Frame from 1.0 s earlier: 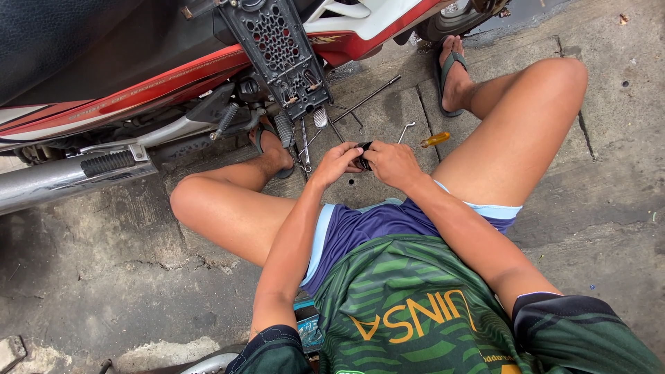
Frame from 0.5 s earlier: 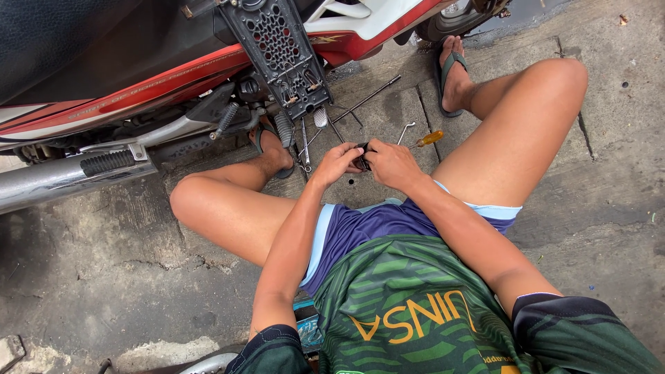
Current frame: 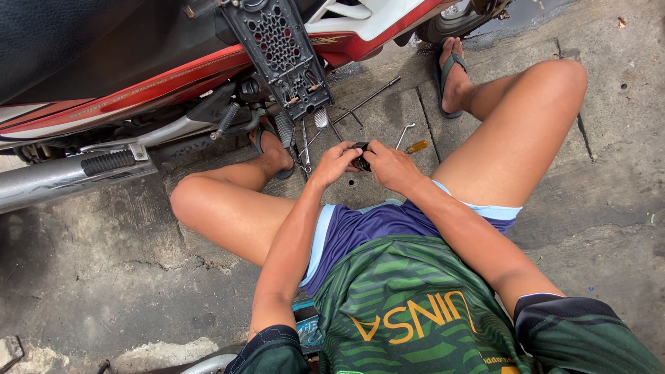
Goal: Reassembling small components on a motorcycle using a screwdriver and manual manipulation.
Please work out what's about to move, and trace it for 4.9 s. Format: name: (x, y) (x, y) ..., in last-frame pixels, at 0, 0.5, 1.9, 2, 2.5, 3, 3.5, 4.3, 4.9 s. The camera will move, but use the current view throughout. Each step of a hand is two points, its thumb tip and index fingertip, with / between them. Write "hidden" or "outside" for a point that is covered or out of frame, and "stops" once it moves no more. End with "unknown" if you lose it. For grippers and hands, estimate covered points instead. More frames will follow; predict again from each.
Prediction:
small round black container of screws: (361, 157) (365, 158) (362, 142) (361, 142) (365, 152) (361, 157) (360, 135) stops
amber-handled screwdriver: (414, 148) (428, 155) (387, 162) (389, 162) (398, 156) (395, 144) (385, 134) (380, 133) hidden
small dark metal nut: hidden hidden (385, 128) (387, 126) (393, 121) (393, 116) (386, 116) (377, 109) hidden
left hand: (361, 152)/(361, 148) (369, 153)/(367, 150) (347, 143)/(355, 131) (349, 144)/(353, 130) (359, 148)/(349, 144) (358, 151)/(348, 155) (360, 137)/(360, 142) (357, 148)/(358, 160) (333, 129)/(347, 140)
right hand: (371, 162)/(369, 161) (369, 160)/(373, 162) (387, 131)/(386, 128) (391, 128)/(390, 124) (396, 124)/(397, 120) (397, 117)/(396, 116) (389, 118)/(390, 115) (380, 111)/(381, 109) (348, 142)/(346, 141)

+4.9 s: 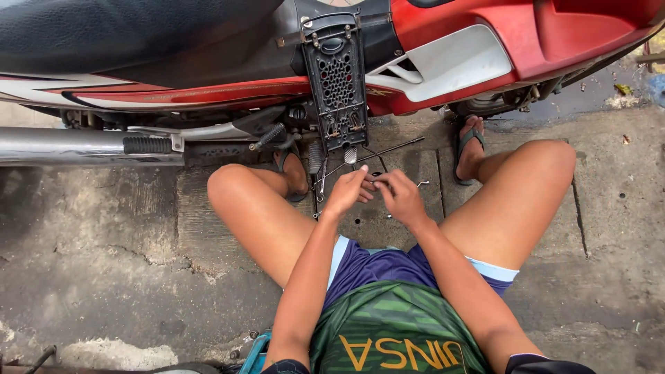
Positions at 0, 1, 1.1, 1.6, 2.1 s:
small dark metal nut: hidden (396, 174) (395, 174) (380, 180) (381, 179)
left hand: (365, 167)/(373, 180) (377, 187)/(373, 168) stops
right hand: (376, 183)/(375, 181) (396, 172)/(397, 171) (396, 173)/(396, 172) (384, 180)/(386, 176) (385, 181)/(385, 177)

